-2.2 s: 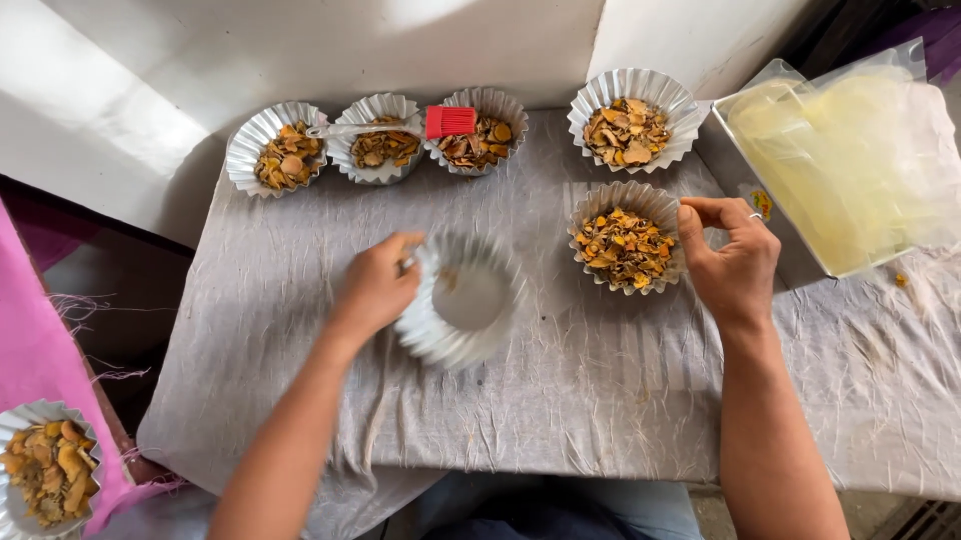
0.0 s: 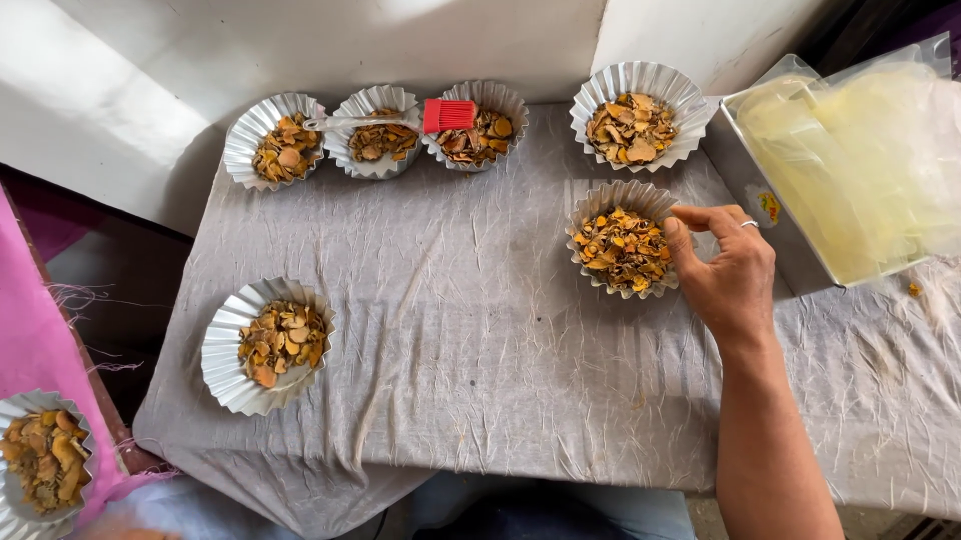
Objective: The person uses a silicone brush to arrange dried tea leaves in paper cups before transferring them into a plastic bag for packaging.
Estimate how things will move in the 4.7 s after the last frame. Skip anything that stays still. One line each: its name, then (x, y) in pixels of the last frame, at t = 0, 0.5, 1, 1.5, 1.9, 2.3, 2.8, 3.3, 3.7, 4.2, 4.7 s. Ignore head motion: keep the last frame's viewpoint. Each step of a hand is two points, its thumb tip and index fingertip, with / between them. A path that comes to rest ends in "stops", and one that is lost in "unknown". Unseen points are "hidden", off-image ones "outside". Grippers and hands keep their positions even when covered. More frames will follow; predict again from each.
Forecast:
fluted metal cup of dried slices: (269, 345) (317, 300) (464, 234) stops
small clear zip bag: hidden hidden hidden (851, 269) (686, 289) (675, 301) (756, 259) (706, 244) (699, 241) (687, 240) (682, 239)
left hand: (212, 490)/(223, 488) (326, 371)/(311, 335) (445, 305)/(427, 272) (512, 327)/(506, 289) (637, 317)/(634, 246) (673, 343)/(671, 316) (631, 264)/(647, 222) (593, 255)/(625, 240) (612, 231)/(629, 192) (658, 234)/(666, 195) (660, 211)/(690, 185)
right hand: (670, 222)/(672, 217) (749, 207)/(750, 205) (844, 182)/(874, 158) (932, 232)/(891, 260) (665, 333)/(738, 227) (657, 330)/(708, 246) (705, 304)/(781, 198) (672, 282)/(720, 183) (663, 284)/(721, 183) (646, 280)/(701, 183) (638, 273)/(701, 174)

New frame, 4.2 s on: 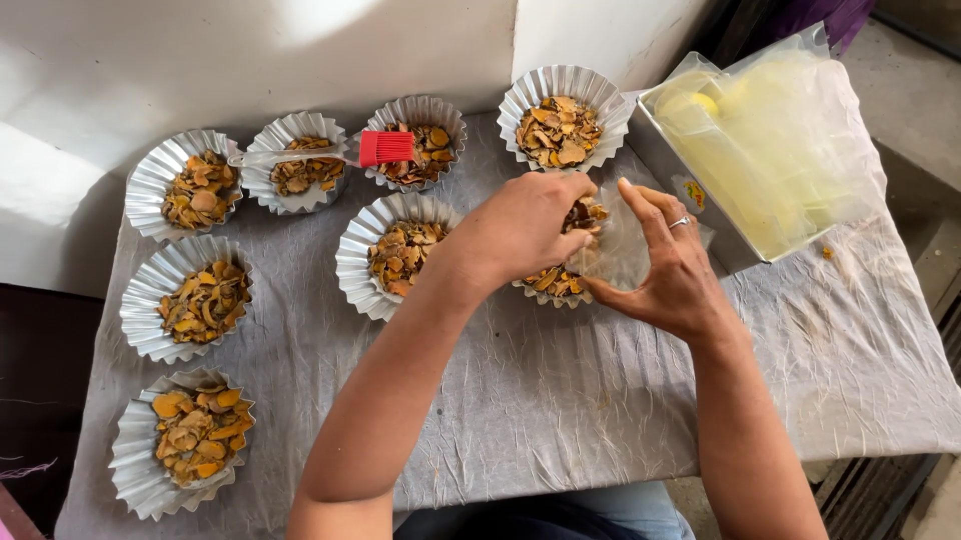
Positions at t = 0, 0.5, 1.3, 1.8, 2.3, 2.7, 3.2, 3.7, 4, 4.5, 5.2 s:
small clear zip bag: (617, 240) (613, 239) (643, 230) (630, 242) (614, 243) (609, 243) (619, 238) (617, 239) (609, 203) (597, 180) (607, 203)
left hand: (590, 239)/(591, 199) (587, 218)/(611, 188) (560, 279)/(568, 243) (549, 262)/(561, 233) (548, 236)/(555, 221) (597, 217)/(581, 199) (582, 207)/(629, 188) (621, 268)/(606, 241) (571, 227)/(574, 212) (551, 211)/(559, 183) (566, 220)/(561, 221)
right hand: (585, 283)/(622, 184) (578, 277)/(620, 174) (606, 266)/(662, 173) (600, 275)/(636, 179) (587, 282)/(618, 186) (571, 279)/(624, 180) (575, 267)/(656, 166) (577, 267)/(654, 180) (663, 227)/(727, 161) (668, 213)/(662, 189) (660, 230)/(659, 236)

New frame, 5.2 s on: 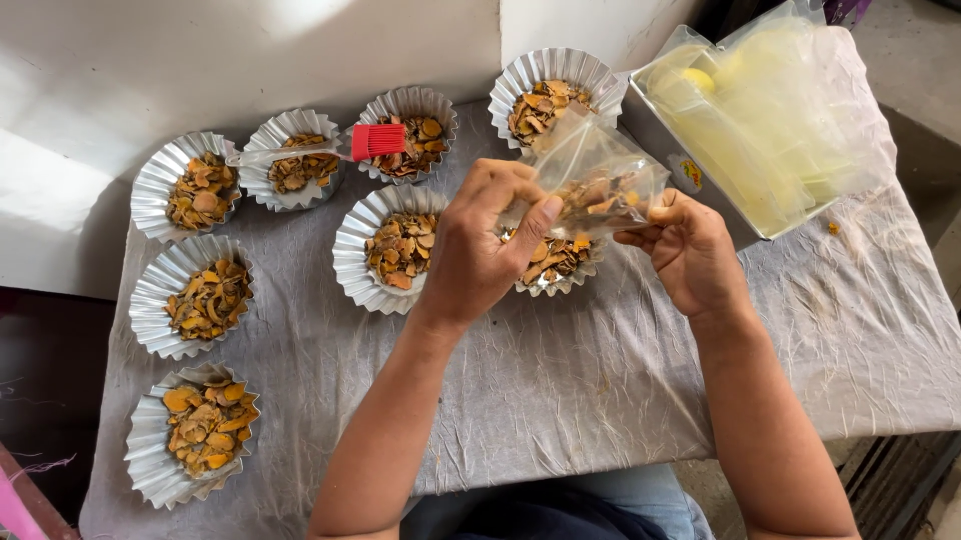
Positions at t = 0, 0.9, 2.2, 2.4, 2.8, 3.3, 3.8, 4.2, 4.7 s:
small clear zip bag: (598, 183) (655, 213) (634, 223) (620, 229) (616, 225) (623, 226) (626, 208) (638, 224) (657, 201)
left hand: (551, 201)/(547, 202) (646, 270)/(669, 195) (547, 237)/(558, 214) (546, 227)/(565, 201) (584, 233)/(578, 186) (582, 215)/(627, 176) (613, 212)/(627, 175) (636, 230)/(642, 215) (586, 253)/(586, 237)
right hand: (656, 210)/(655, 216) (614, 260)/(716, 176) (622, 267)/(644, 172) (610, 271)/(626, 177) (601, 268)/(620, 177) (597, 261)/(628, 168) (610, 260)/(664, 150) (588, 276)/(672, 143) (622, 247)/(685, 143)

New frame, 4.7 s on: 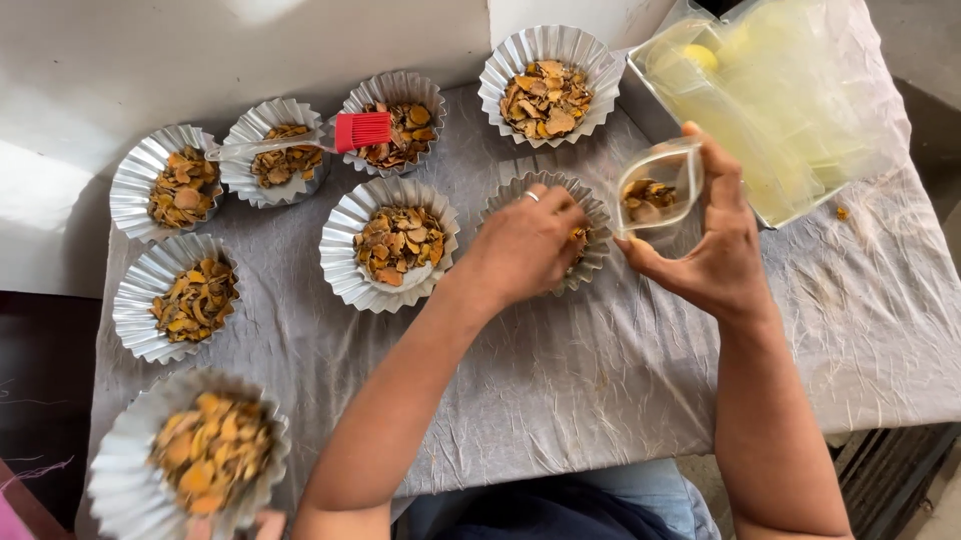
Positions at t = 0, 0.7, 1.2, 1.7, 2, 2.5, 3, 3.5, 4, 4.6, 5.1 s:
small clear zip bag: (658, 195) (641, 206) (626, 217) (623, 219) (615, 215) (624, 214) (633, 214) (654, 191) (645, 198) (643, 201) (637, 204)
left hand: (583, 248)/(584, 231) (519, 250)/(545, 238) (542, 222)/(553, 202) (597, 211)/(609, 181) (589, 198)/(604, 161) (580, 202)/(645, 152) (614, 210)/(629, 171) (518, 254)/(576, 227) (556, 264)/(565, 240) (516, 271)/(540, 245) (516, 258)/(530, 263)
right hand: (620, 244)/(688, 132) (619, 249)/(674, 133) (612, 263)/(647, 146) (590, 259)/(630, 156) (586, 257)/(632, 153) (591, 249)/(643, 152) (594, 246)/(676, 139) (615, 227)/(699, 136) (607, 231)/(678, 138) (606, 234)/(675, 139) (603, 243)/(671, 142)

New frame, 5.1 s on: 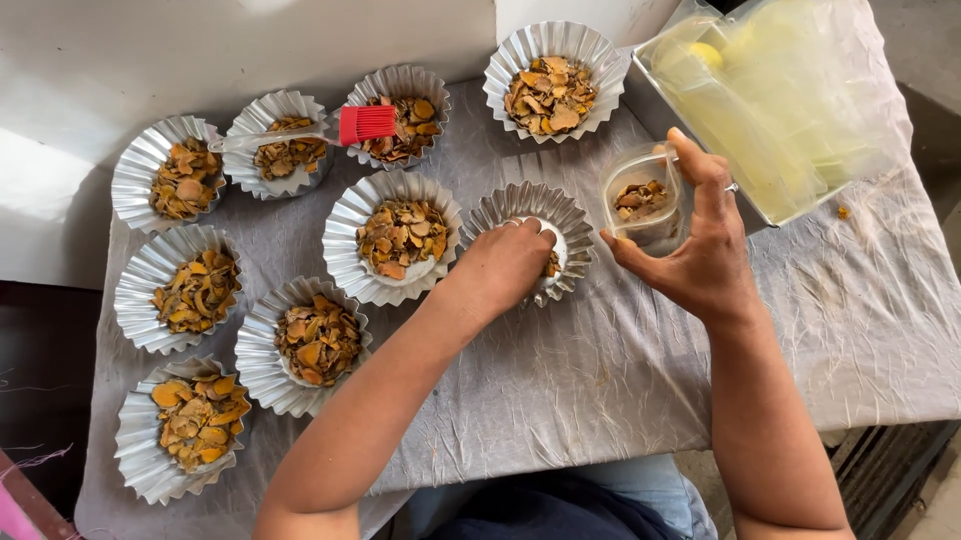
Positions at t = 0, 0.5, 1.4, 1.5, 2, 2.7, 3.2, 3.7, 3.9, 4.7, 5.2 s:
small clear zip bag: (643, 199) (617, 215) (626, 213) (632, 207) (623, 209) (620, 210) (614, 215) (625, 222) (620, 208) stops
left hand: (520, 254)/(533, 259) (564, 197)/(575, 177) (548, 226)/(558, 200) (531, 264)/(546, 229) (503, 279)/(526, 262) (533, 280)/(547, 271) (541, 221)/(544, 223) (590, 200)/(613, 186) (492, 259)/(530, 243) (499, 266)/(525, 250) (497, 291)/(506, 296)
right hand: (608, 239)/(677, 138) (593, 257)/(639, 153) (593, 248)/(660, 147) (597, 242)/(668, 144) (594, 243)/(653, 147) (593, 242)/(648, 149) (585, 250)/(641, 152) (581, 245)/(652, 152) (583, 246)/(667, 143) (579, 246)/(659, 143) (580, 248)/(657, 144)

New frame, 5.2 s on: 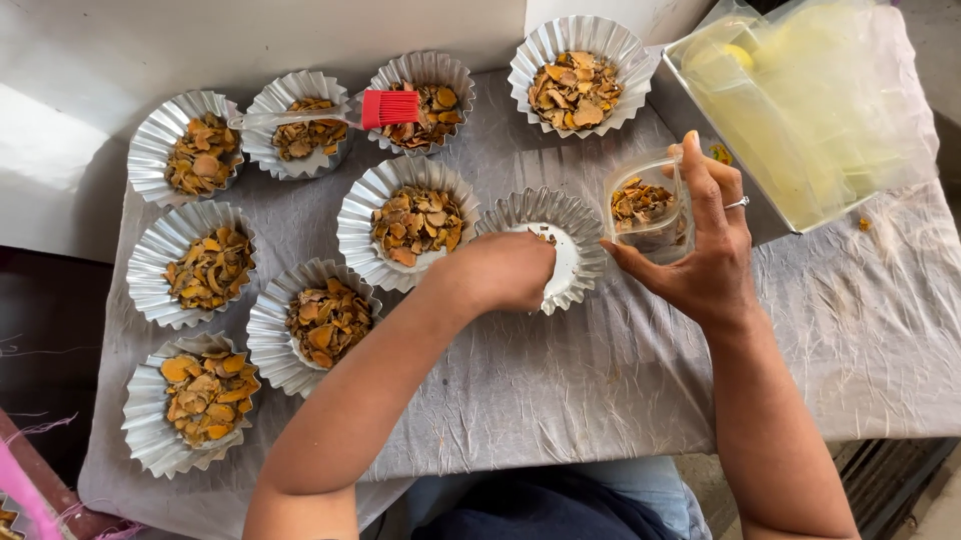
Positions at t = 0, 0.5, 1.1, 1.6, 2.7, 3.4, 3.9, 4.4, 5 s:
small clear zip bag: (646, 207) (649, 206) (645, 217) (644, 226) (567, 332) (544, 343) (853, 328) stops
left hand: (516, 283)/(525, 289) (545, 255)/(558, 242) (569, 220)/(575, 219) (609, 225)/(650, 192) (574, 294)/(561, 247) (542, 287)/(556, 298) (452, 322)/(463, 291) (415, 323)/(410, 294) (413, 297)/(428, 285)
right hand: (605, 244)/(696, 142) (608, 244)/(698, 142) (602, 256)/(687, 153) (596, 260)/(675, 158) (609, 266)/(589, 253) (586, 281)/(581, 301) (879, 289)/(876, 282) unknown

